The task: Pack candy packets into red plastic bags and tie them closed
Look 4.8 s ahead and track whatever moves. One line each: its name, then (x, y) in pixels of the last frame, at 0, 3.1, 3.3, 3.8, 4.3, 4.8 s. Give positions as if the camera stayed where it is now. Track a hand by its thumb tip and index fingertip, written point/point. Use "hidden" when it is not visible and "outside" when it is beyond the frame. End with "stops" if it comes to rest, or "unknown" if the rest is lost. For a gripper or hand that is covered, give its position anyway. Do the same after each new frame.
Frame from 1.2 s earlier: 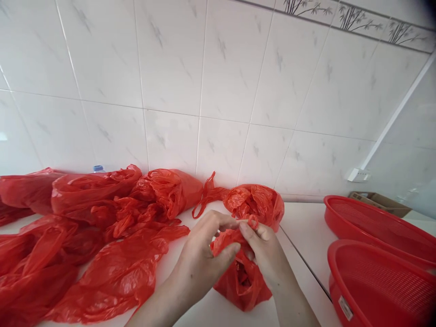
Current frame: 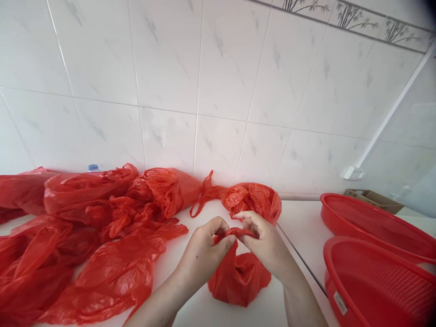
red plastic bag: (238, 271) (242, 263) (244, 261) (248, 263) (254, 268) (252, 283)
left hand: (231, 236)/(228, 242) (237, 256)/(234, 234) (240, 269)/(239, 238) (245, 278)/(246, 277) (254, 295)/(248, 303) (253, 297)/(251, 249)
right hand: (241, 235)/(234, 218) (249, 243)/(243, 235) (255, 237)/(248, 235) (263, 236)/(258, 242) (266, 235)/(266, 244) (246, 250)/(241, 248)

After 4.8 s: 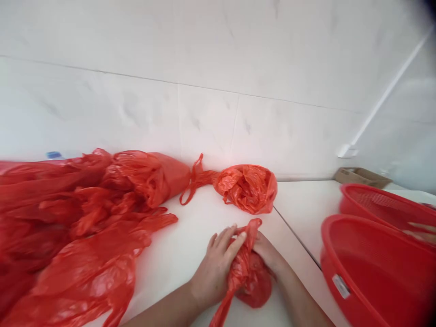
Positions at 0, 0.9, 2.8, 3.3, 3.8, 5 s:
red plastic bag: (248, 271) outside hidden hidden hidden hidden
red plastic bag: (92, 271) (92, 271) (242, 222) (244, 239) (230, 239) (209, 252)
left hand: (249, 284)/(247, 235) outside unknown
right hand: (240, 237)/(235, 235) (241, 236)/(238, 234) (286, 214)/(284, 215) (270, 218)/(269, 222) (307, 214)/(307, 219) (267, 245)/(271, 254)

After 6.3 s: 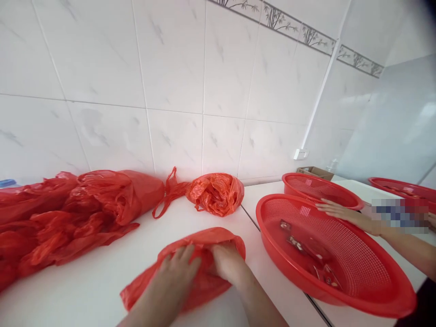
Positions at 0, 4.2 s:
red plastic bag: (187, 268) (187, 284)
handful of red candy packets: (315, 260) (300, 239)
left hand: (184, 284)/(196, 264) (137, 286)/(144, 265)
right hand: (203, 254)/(207, 250) (297, 250)/(285, 228)

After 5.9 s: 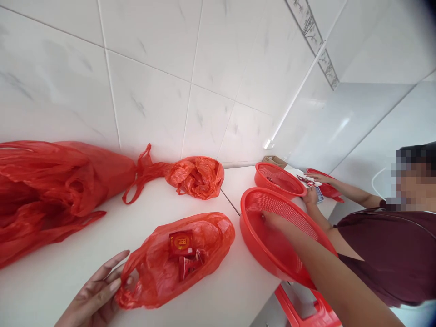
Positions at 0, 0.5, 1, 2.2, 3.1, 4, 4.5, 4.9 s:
red plastic bag: (176, 259) (179, 260) (173, 265) (149, 260) (152, 255) (160, 248) (155, 249) (161, 267)
left hand: (121, 278)/(122, 250) (128, 278)/(129, 250) (124, 280)/(127, 252) (87, 265)/(87, 238) (89, 261)/(89, 233) (92, 246)/(97, 210) (106, 201)/(115, 185) (157, 212)/(164, 195)

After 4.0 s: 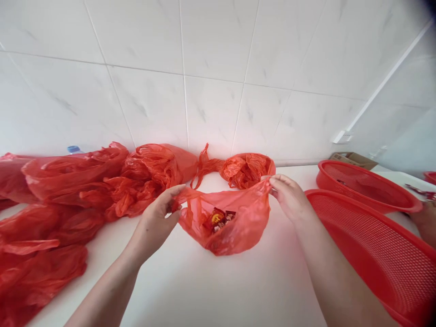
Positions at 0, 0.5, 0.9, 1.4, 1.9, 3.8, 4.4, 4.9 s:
red plastic bag: (225, 221) (226, 217) (230, 230) (229, 232) (228, 236) outside outside outside
left hand: (184, 208)/(185, 186) (194, 179)/(198, 169) (225, 192)/(229, 179) (215, 193)/(216, 199) (220, 205)/(220, 210) outside (96, 218)/(96, 209) (194, 210)/(197, 201)
right hand: (269, 180)/(270, 184) (273, 162)/(262, 170) (227, 182)/(228, 196) (239, 195)/(223, 208) (233, 205)/(222, 196) (232, 224)/(231, 225) (231, 224)/(230, 225) (235, 213)/(232, 214)

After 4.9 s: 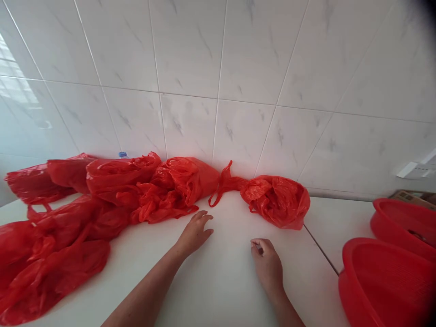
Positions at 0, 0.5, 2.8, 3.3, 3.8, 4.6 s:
empty red plastic bag: (227, 183) (227, 183) (234, 248) (234, 255) (236, 284) (235, 272)
left hand: (209, 230)/(214, 220) (223, 219)/(224, 211) unknown
right hand: (254, 244)/(251, 245) (251, 234)/(247, 236) (291, 232)/(282, 225) (240, 256)/(234, 254) (247, 274)/(249, 282) (251, 254)/(247, 248)

